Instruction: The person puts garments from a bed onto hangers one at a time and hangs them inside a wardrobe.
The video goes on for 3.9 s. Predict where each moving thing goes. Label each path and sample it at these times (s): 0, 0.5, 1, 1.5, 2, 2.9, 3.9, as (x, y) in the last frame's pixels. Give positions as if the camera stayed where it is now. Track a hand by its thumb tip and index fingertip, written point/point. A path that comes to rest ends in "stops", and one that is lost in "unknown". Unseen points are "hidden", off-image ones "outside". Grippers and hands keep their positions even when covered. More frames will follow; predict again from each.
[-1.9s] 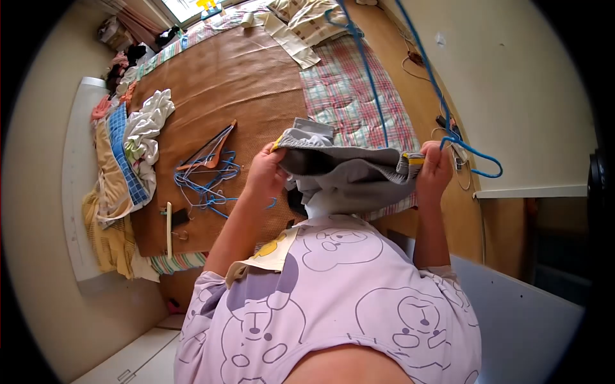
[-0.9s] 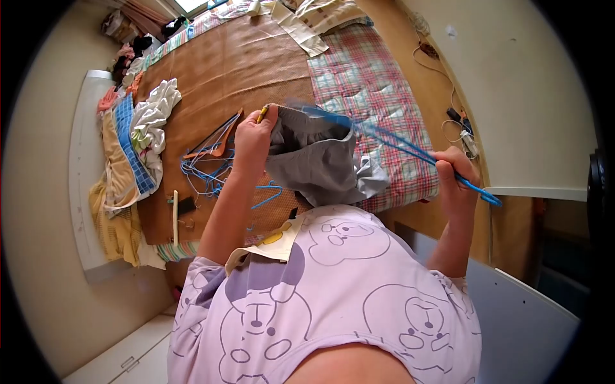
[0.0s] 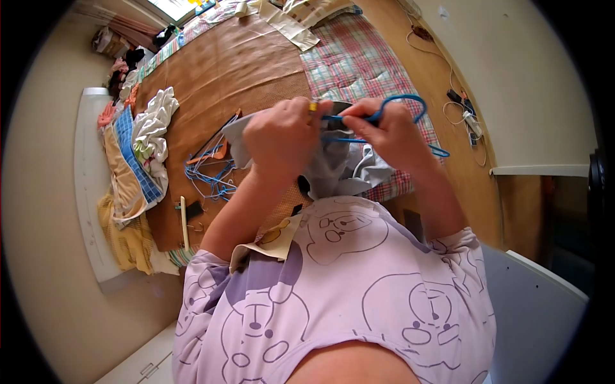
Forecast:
gray pants with yellow stripes: (322, 158) (345, 138) (319, 133) (310, 143) (318, 141) (324, 140) (350, 120)
blue plastic hanger: (360, 127) (373, 86) (357, 65) (312, 88) (282, 107) (292, 81) (367, 19)
left hand: (317, 102)/(299, 104) (309, 95)/(305, 80) (294, 102)/(286, 78) (250, 120)/(251, 99) (220, 143)/(226, 124) (219, 110)/(217, 97) (227, 80)/(217, 64)
right hand: (354, 119)/(355, 116) (378, 80)/(390, 69) (355, 131)/(355, 102) (370, 139)/(368, 130) (406, 120)/(412, 113) (414, 94)/(428, 89) (496, 120)/(509, 114)

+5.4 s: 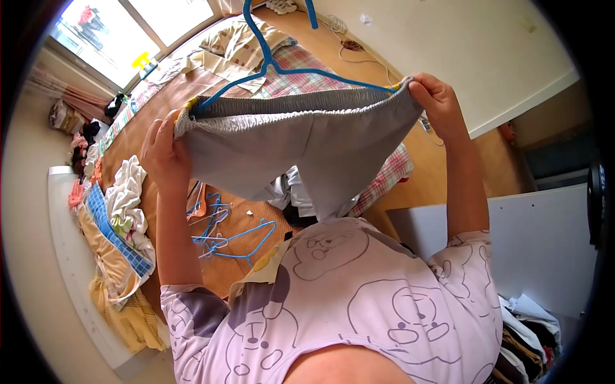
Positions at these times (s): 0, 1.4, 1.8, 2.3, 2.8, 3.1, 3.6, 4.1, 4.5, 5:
gray pants with yellow stripes: (307, 144) (393, 170) (438, 186) (468, 257) (465, 323) (458, 359) outside outside outside outside
blue plastic hanger: (279, 75) (449, 117) (526, 167) (541, 268) (513, 360) outside hidden hidden hidden hidden
left hand: (173, 135)/(177, 110) (330, 112)/(319, 100) (429, 107)/(435, 89) (505, 237)/(516, 208) (526, 316)/(525, 317) (512, 368)/(511, 369) outside outside outside outside
right hand: (411, 82)/(402, 83) (497, 177)/(506, 175) (530, 225)/(537, 228) (537, 293)/(546, 294) (503, 372)/(508, 374) outside outside unknown

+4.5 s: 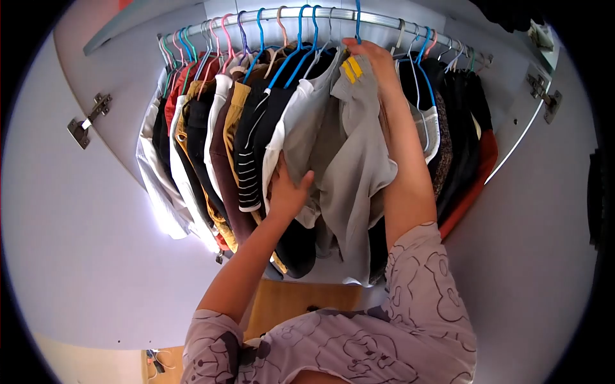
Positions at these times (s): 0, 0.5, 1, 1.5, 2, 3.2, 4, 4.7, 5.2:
gray pants with yellow stripes: (356, 154) (334, 158) (352, 161) (347, 154) (305, 185) hidden hidden hidden hidden
blue plastic hanger: (358, 34) (354, 62) (354, 62) (354, 62) hidden hidden hidden hidden hidden
left hand: (311, 176)/(278, 151) (314, 197)/(299, 168) (273, 207)/(271, 195) (290, 218)/(289, 206) (263, 306)/(262, 290) outside outside outside outside
right hand: (352, 50)/(345, 44) (361, 103)/(369, 89) (346, 196)/(351, 198) (308, 200)/(313, 194) unknown

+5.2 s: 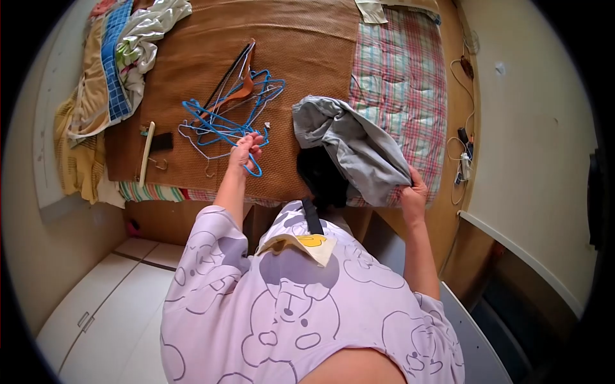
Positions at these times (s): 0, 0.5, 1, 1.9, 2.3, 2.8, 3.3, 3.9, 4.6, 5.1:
light gray sweatpants: (354, 146) (354, 144) (448, 163) (525, 264) (516, 258) (469, 255) (420, 269) (458, 260) (508, 269) (532, 253)
blue plastic hanger: (226, 130) (226, 142) (248, 105) (350, 150) (390, 83) (538, 133) (483, 251) (512, 250) (543, 280) (557, 296)
left hand: (248, 136)/(253, 136) (248, 142)/(252, 142) (277, 120)/(285, 120) (386, 160)/(380, 154) (421, 140)/(429, 136) (497, 221)/(494, 221) (433, 265)/(445, 250) (495, 233)/(497, 238) (493, 254)/(494, 237) (470, 218)/(471, 213)
right hand: (400, 178)/(403, 163) (399, 177)/(402, 162) (519, 205)/(519, 182) unknown

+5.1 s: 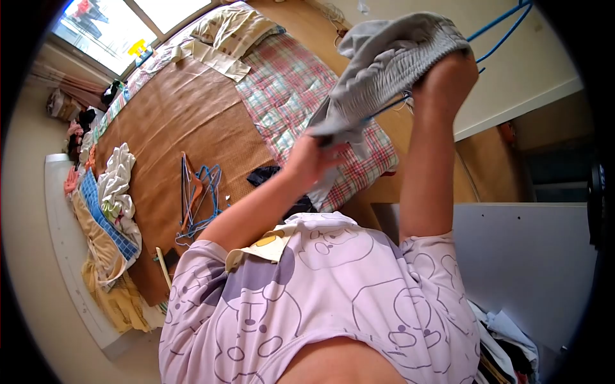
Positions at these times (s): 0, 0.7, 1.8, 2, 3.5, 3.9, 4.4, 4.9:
light gray sweatpants: (380, 77) (322, 102) (295, 144) (305, 145) (292, 137) (314, 159) (337, 149) (316, 124)
blue plastic hanger: (466, 53) (429, 73) (426, 100) (388, 108) (372, 154) (340, 143) (398, 108) (412, 79)
left hand: (323, 129)/(333, 125) (231, 14)/(245, 12) (303, 81)/(301, 98) (311, 82)/(316, 102) (281, 63)/(270, 59) (340, 110)/(323, 86) (352, 116)/(344, 86) (336, 72)/(328, 43)
right hand: (448, 35)/(433, 34) (433, 86)/(427, 78) (474, 120)/(464, 83) (445, 110)/(427, 83) (394, 173)/(391, 164) (346, 153)/(346, 142) (389, 106)/(399, 97) (327, 165)/(329, 148)

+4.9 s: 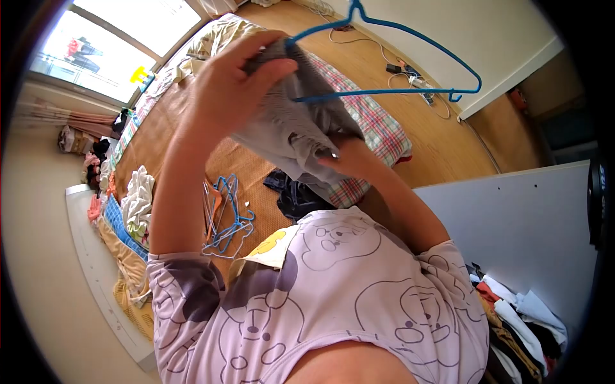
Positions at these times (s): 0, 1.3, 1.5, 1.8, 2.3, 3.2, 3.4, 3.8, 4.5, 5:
light gray sweatpants: (298, 120) (288, 117) (289, 111) (286, 74) (288, 80) (435, 278) (454, 332) outside outside outside
blue plastic hanger: (370, 53) (270, 71) (275, 52) (235, 7) outside (491, 260) (496, 329) outside outside outside
left hand: (288, 68)/(279, 41) (214, 103)/(209, 83) (202, 95)/(196, 72) (149, 10)/outside (185, 39)/(176, 32) (411, 155)/(417, 122) (472, 230)/(490, 199) (508, 371)/(527, 338) outside/(491, 380) outside
right hand: (325, 158)/(325, 141) (353, 70)/(369, 51) (362, 51)/(384, 43) outside (424, 9)/(441, 3) (485, 350)/(501, 329) outside/(474, 373) outside outside outside

